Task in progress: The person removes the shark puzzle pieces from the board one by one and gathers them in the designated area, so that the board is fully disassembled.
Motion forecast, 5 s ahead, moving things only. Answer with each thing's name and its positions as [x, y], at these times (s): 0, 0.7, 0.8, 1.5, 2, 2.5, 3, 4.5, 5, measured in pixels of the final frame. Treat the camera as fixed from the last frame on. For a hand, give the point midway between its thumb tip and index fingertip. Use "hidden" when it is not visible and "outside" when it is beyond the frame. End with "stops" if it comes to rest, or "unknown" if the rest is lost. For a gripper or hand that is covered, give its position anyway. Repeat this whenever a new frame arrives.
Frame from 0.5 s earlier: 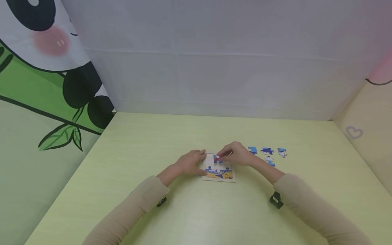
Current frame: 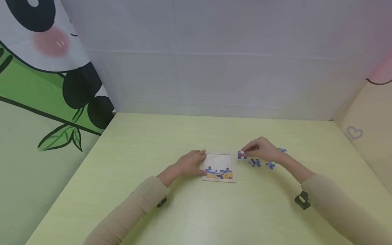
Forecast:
blue and red puzzle piece: [243, 155] [284, 163] stops
right hand: [238, 153] [278, 160] [280, 160] [281, 160] [282, 159] [264, 154] [224, 170] stops

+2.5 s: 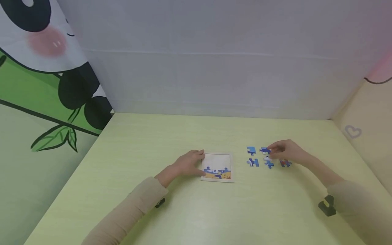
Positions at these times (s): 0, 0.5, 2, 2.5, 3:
right hand: [262, 154] [222, 170] stops

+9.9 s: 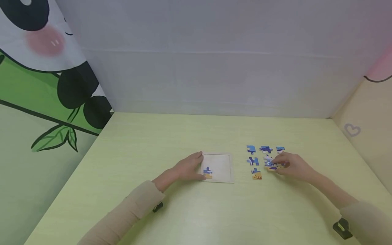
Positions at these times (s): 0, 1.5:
blue, white and yellow edge puzzle piece: [271, 165] [271, 174]

